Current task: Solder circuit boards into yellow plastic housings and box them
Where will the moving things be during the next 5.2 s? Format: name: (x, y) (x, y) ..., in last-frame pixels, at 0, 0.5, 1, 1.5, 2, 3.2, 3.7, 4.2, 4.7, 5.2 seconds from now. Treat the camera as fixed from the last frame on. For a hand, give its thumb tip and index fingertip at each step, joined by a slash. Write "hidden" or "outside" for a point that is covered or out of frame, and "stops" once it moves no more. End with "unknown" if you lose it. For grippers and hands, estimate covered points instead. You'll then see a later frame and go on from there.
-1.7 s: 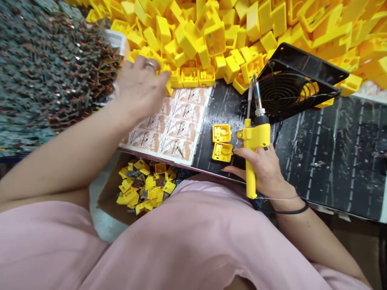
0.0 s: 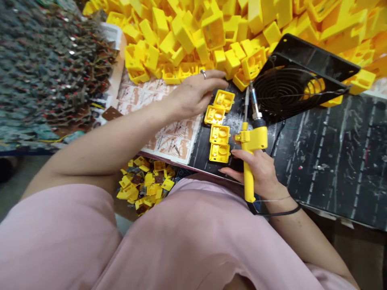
yellow soldering gun: (254, 139) (263, 141) (262, 143) (260, 144) (256, 141) (224, 125) (249, 149) (275, 176) (243, 175) (248, 175)
yellow plastic housing: (215, 116) (223, 118) stops
small circuit board with wires: (112, 114) (112, 114) (108, 90) (184, 137) (184, 131) hidden hidden hidden hidden hidden
left hand: (215, 95)/(228, 90) (174, 114)/(178, 116) (106, 71)/(108, 79) (182, 128)/(191, 116) (189, 135)/(191, 127) (196, 143)/(197, 146) (200, 144)/(200, 148) (202, 145)/(201, 149) stops
right hand: (222, 168)/(231, 154) (227, 165)/(236, 155) (226, 165)/(232, 156) (228, 163)/(234, 155) (227, 163)/(230, 154) (203, 150)/(202, 143) unknown

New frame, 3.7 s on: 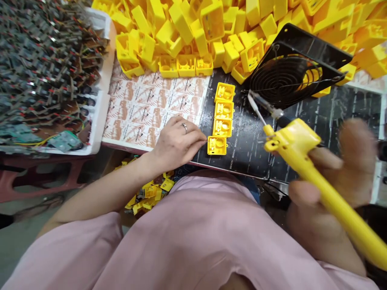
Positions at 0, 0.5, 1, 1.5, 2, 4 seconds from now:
yellow soldering gun: (255, 137) (281, 161) (250, 163) (256, 162) (264, 160) (255, 169)
left hand: (203, 137)/(202, 142) (204, 139)/(203, 143) (206, 139)/(205, 144) (206, 139)/(205, 144) (208, 138)/(205, 143) (211, 143)/(204, 149)

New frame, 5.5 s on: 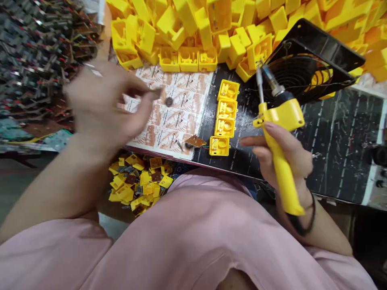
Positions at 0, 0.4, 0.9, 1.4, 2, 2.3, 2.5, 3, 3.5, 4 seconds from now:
yellow soldering gun: (282, 118) (250, 116) (264, 128) (281, 141) (265, 145) (261, 146) (278, 144) (280, 138) (281, 141) (281, 147)
small circuit board with wires: (158, 95) (188, 113) hidden hidden hidden hidden hidden (205, 125) stops
left hand: (150, 92)/(144, 88) (194, 119)/(192, 109) (204, 117)/(203, 122) (216, 121)/(214, 127) (216, 122)/(211, 127) (215, 122)/(212, 127) (216, 122)/(211, 126) (214, 81)/(203, 93) (219, 119)/(215, 123) (214, 121)/(207, 128)
right hand: (249, 146)/(262, 125) (237, 137)/(227, 135) unknown

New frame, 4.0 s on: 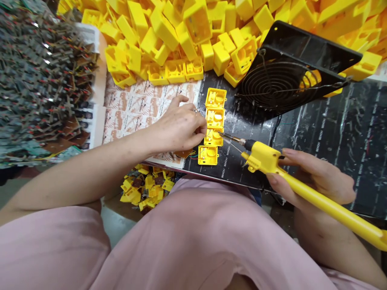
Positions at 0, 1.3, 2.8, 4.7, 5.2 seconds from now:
yellow soldering gun: (264, 159) (256, 162) (247, 122) (305, 156) (258, 157)
left hand: (201, 131)/(197, 137) (201, 138)/(198, 142) (100, 88)/(86, 89) (202, 129)/(203, 131) (203, 130)/(204, 134)
right hand: (264, 169)/(279, 149) (262, 175)/(271, 180) (242, 145)/(224, 142) (343, 180)/(329, 140) (259, 170)/(275, 152)

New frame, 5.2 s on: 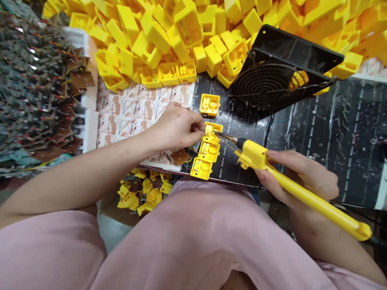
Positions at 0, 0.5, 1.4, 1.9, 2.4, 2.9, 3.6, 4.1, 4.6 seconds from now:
yellow soldering gun: (253, 155) (256, 156) (261, 153) (259, 150) (252, 151) (241, 152) (258, 148) (278, 151) (291, 157)
yellow plastic housing: (212, 132) (212, 132) (212, 132) (212, 132) (212, 132) (212, 132) (212, 132) (204, 132) hidden
left hand: (199, 131)/(200, 135) (199, 130)/(198, 134) (200, 133)/(197, 134) (202, 128)/(200, 132) (202, 124)/(202, 126) (202, 124)/(201, 126) (202, 123)/(201, 125) (206, 177)/(217, 158) (205, 116)/(212, 94)
right hand: (255, 168)/(269, 151) (254, 170)/(270, 152) (258, 166)/(266, 171) (258, 162)/(282, 138) (251, 164)/(266, 149) (237, 165)/(249, 171) (258, 161)/(276, 146) (271, 162)/(288, 150) (270, 188)/(312, 157)

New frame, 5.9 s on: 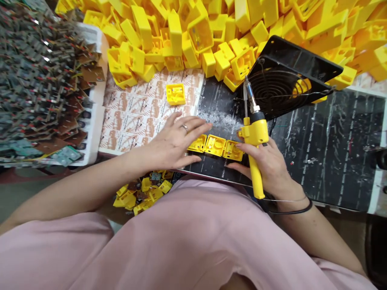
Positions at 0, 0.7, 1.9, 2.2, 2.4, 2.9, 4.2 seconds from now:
yellow soldering gun: (255, 132) (248, 132) (247, 134) (252, 132) (240, 124) (192, 120) (235, 160)
yellow plastic housing: (234, 151) (241, 156) (234, 155) (236, 155) (237, 155) (237, 155) hidden
yellow plastic housing: (215, 146) (228, 147) (221, 150) (221, 150) (222, 150) hidden hidden
yellow plastic housing: (170, 127) (166, 141) (166, 141) (166, 141) (166, 141) (180, 149) (189, 147)
small circuit board with wires: hidden hidden hidden (50, 36) (85, 51) (157, 138) hidden
left hand: (201, 156)/(211, 126) (192, 144)/(218, 137) (152, 108)/(148, 93) (37, 18)/(33, 23) (72, 37)/(74, 36) (142, 139)/(155, 140) (176, 143)/(176, 147)
right hand: (229, 162)/(235, 147) (231, 157)/(230, 146) (226, 159)/(227, 145) (227, 159)/(232, 145) (214, 155)/(216, 138) (186, 154)/(177, 138) (237, 168)/(238, 147)

